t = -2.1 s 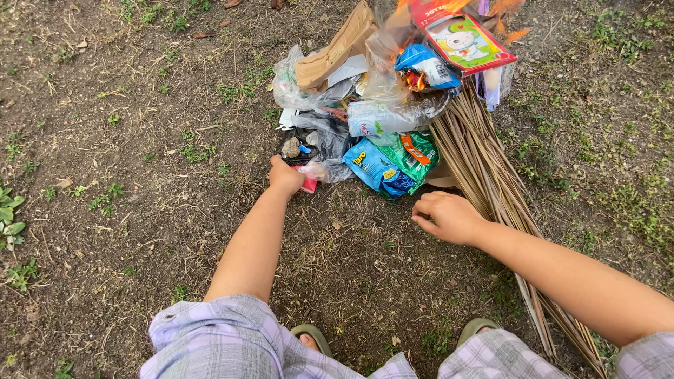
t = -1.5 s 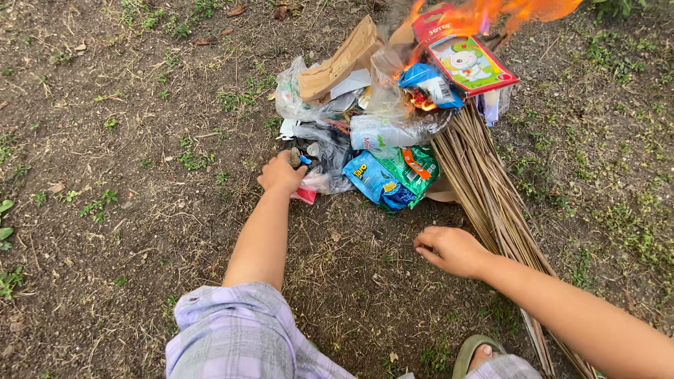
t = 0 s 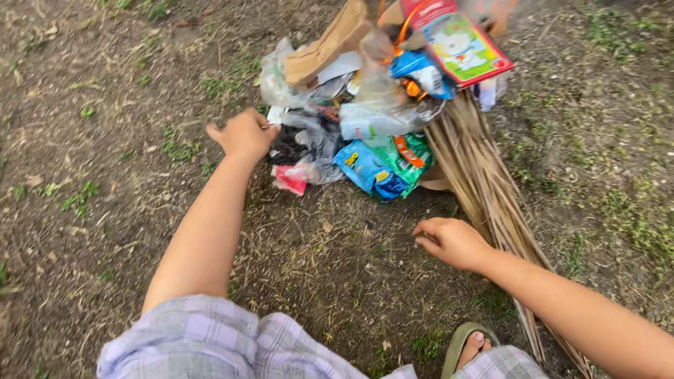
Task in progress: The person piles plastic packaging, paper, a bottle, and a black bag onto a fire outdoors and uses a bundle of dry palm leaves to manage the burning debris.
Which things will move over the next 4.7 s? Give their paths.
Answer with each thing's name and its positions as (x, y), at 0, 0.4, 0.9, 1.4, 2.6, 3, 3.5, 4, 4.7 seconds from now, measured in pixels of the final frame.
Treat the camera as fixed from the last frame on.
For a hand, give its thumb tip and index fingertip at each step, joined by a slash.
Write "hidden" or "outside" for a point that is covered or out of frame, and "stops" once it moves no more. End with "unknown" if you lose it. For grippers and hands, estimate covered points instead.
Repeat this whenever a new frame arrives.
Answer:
red and clear plastic wrapper: (291, 179) (297, 184) (293, 182) (278, 188) (408, 53) stops
left hand: (279, 129)/(263, 125) (297, 172)/(263, 148) (285, 168)/(264, 161) (266, 182)/(261, 185) (258, 126)/(248, 125) (277, 211)/(235, 195) (313, 271)/(325, 232) (335, 268)/(353, 263) (339, 254)/(347, 218)
right hand: (420, 244)/(419, 236) (400, 255)/(399, 248) (401, 258)/(398, 251) (404, 261)/(399, 252) (418, 276)/(412, 263) (403, 277)/(393, 261) (402, 278)/(387, 258) (404, 224)/(397, 207) (427, 294)/(396, 270)

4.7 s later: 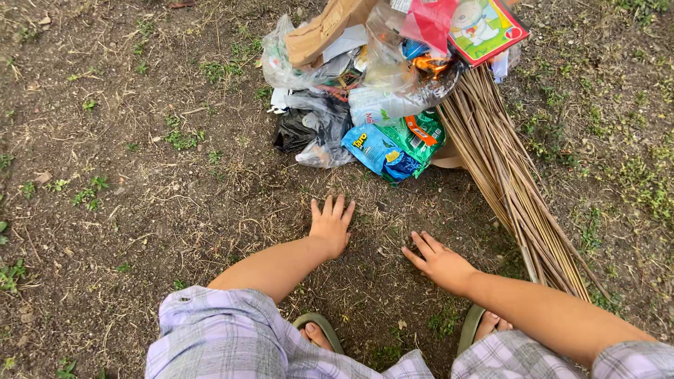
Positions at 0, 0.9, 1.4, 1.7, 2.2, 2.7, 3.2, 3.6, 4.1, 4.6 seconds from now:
round white lid: (279, 100) (274, 93) (214, 92) outside (437, 2) (411, 37) (403, 39) stops
clear plastic water bottle: (394, 102) (394, 102) (394, 102) (394, 102) (394, 102) (394, 102) (403, 139) (421, 111) (438, 94) (432, 105)
crumpled clear plastic bag: (388, 58) (388, 58) (388, 58) (388, 58) (388, 58) (388, 58) (371, 103) (375, 88) (383, 77) (382, 86)
left hand: (347, 233)/(355, 196) (278, 104)/(267, 89) (223, 98)/(216, 95) (233, 18)/(222, 7) (424, 16)/(427, 18) (403, 48)/(406, 25) (365, 128)/(355, 134) (372, 101)/(365, 107) (384, 85)/(372, 95) (369, 91)/(361, 108)
right hand: (436, 270)/(404, 247) (405, 227)/(395, 211) (395, 226)/(386, 213) (394, 219)/(386, 205) (402, 212)/(397, 198) (392, 179)/(395, 172) (388, 164)/(404, 163) (400, 144)/(419, 139) (423, 127)/(437, 119) (423, 135)/(433, 135)

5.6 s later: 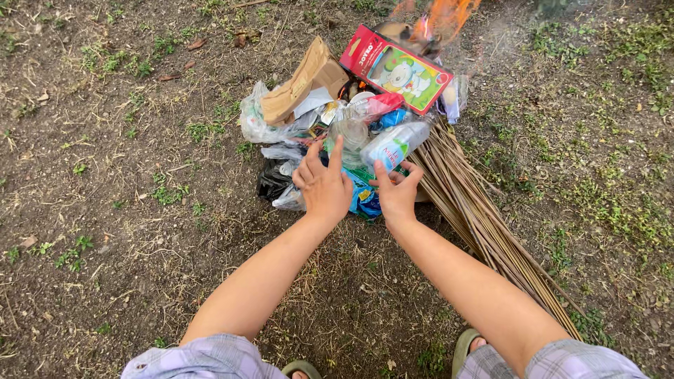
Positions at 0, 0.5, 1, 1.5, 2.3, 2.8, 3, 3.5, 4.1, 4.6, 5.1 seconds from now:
clear plastic water bottle: (395, 145) (386, 105) (380, 91) (378, 88) (382, 94) stops
crumpled clear plastic bag: (349, 136) (348, 127) (347, 120) (349, 120) (351, 132) stops
orange plastic strip: (385, 177) (385, 177) (385, 177) (385, 177) (385, 177) (385, 177) (385, 177) (385, 177) (381, 176) (380, 178) (439, 215)
left hand: (343, 176)/(338, 138) (348, 174)/(341, 136) (353, 162)/(344, 128) (356, 156)/(339, 123) (329, 208)/(313, 199) (341, 283)/(341, 257) (350, 292)/(338, 272) (329, 239)/(326, 222) (338, 242)/(334, 215) (357, 232)/(339, 213) (365, 256)/(345, 230)
right hand: (378, 166)/(399, 164) (380, 131)/(399, 118) (387, 125)/(397, 92) (385, 124)/(394, 89) (400, 234)/(408, 227) (377, 279)/(354, 256) (381, 282)/(354, 261) (375, 239)/(383, 232) (393, 188)/(397, 184) (391, 198)/(396, 196) (470, 210)/(474, 209)

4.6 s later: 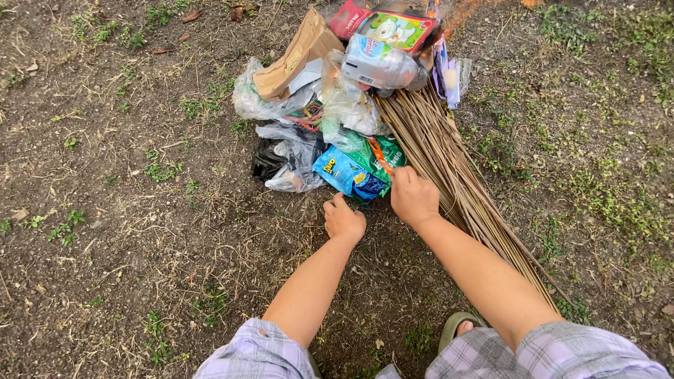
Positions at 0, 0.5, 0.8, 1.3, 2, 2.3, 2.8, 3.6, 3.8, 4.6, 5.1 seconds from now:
orange plastic strip: (380, 157) (437, 191) (475, 84) (428, 55) (417, 78) stops
green foil pouch: (374, 166) (374, 166) (374, 166) (374, 166) (374, 166) (374, 166) (374, 166) (374, 183) stops
light blue sachet: (337, 169) (337, 169) (337, 169) (337, 169) (337, 169) (337, 169) (337, 169) (341, 184) (339, 179) (343, 181) hidden
blue and white baby bottle with pink cap: hidden hidden hidden hidden hidden hidden hidden (368, 199) (368, 199) (383, 174) (439, 122)
left hand: (356, 214)/(339, 194) (363, 238)/(344, 211) (368, 247)/(338, 227) (363, 254)/(340, 230) (362, 254)/(338, 233) (358, 251)/(336, 228) (349, 213)/(336, 204) (341, 195)/(323, 193) (334, 189)/(318, 186) (328, 180)/(328, 185) (325, 181)/(325, 184)
right hand: (391, 179)/(396, 178) (470, 190)/(474, 189) (521, 104)/(526, 106) (464, 74)/(468, 72) (450, 115)/(459, 120) (388, 208)/(388, 190) (384, 213)/(378, 196) (388, 188)/(367, 176) (396, 184)/(379, 168) (397, 178)/(407, 154) (470, 137)/(490, 121)

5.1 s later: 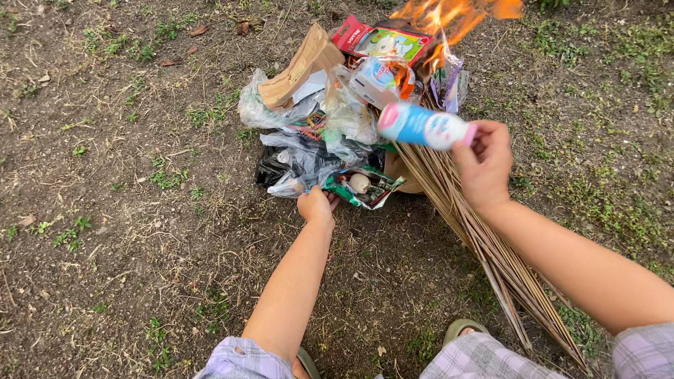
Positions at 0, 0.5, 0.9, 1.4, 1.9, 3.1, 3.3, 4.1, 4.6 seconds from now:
green foil pouch: (364, 185) (364, 183) (368, 170) (372, 169) (370, 170) (365, 144) (366, 144) (388, 148) (406, 138)
blue and white baby bottle with pink cap: (425, 127) (426, 80) (440, 113) (424, 114) (437, 96) (391, 60) stops
left hand: (319, 187)/(319, 189) (320, 188)/(319, 189) (320, 181)/(324, 184) (323, 179)/(327, 183) (322, 180)/(326, 183) (317, 162)/(319, 167) (318, 161)/(320, 166) (332, 148)/(339, 155) (337, 137)/(332, 120)
right hand: (456, 142)/(475, 126) (450, 103)/(453, 105) (475, 129)/(479, 130) (450, 129)/(459, 131) (461, 114)/(468, 119) (409, 90)/(417, 86) (434, 105)/(442, 109) (420, 166)/(421, 155) (453, 136)/(456, 140)

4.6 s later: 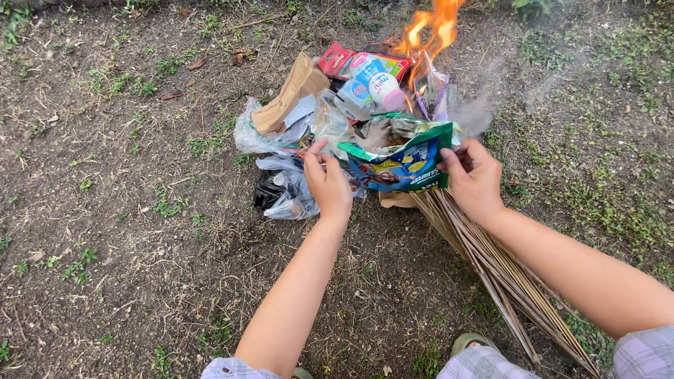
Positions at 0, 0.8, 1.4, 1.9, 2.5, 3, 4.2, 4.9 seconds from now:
green foil pouch: (398, 156) (444, 178) (411, 211) (372, 231) (336, 182) (318, 162) (323, 158) (324, 107)
clear wrapper with white card: (448, 105) (448, 105) (448, 105) (448, 105) (465, 111) (467, 131) (375, 52) (386, 61)
left hand: (330, 158)/(325, 142) (392, 203)/(387, 200) (357, 230)/(357, 224) (326, 259)/(325, 252) (308, 227)/(302, 226) (308, 210)/(304, 211) (308, 208)/(300, 211) (310, 171)/(300, 173)
right hand: (444, 152)/(447, 155) (499, 155)/(491, 151) (454, 153)/(456, 147) (447, 124)/(448, 112) (471, 126)/(472, 114) (498, 150)/(504, 144) (400, 58)/(395, 58) (397, 320)/(412, 312)

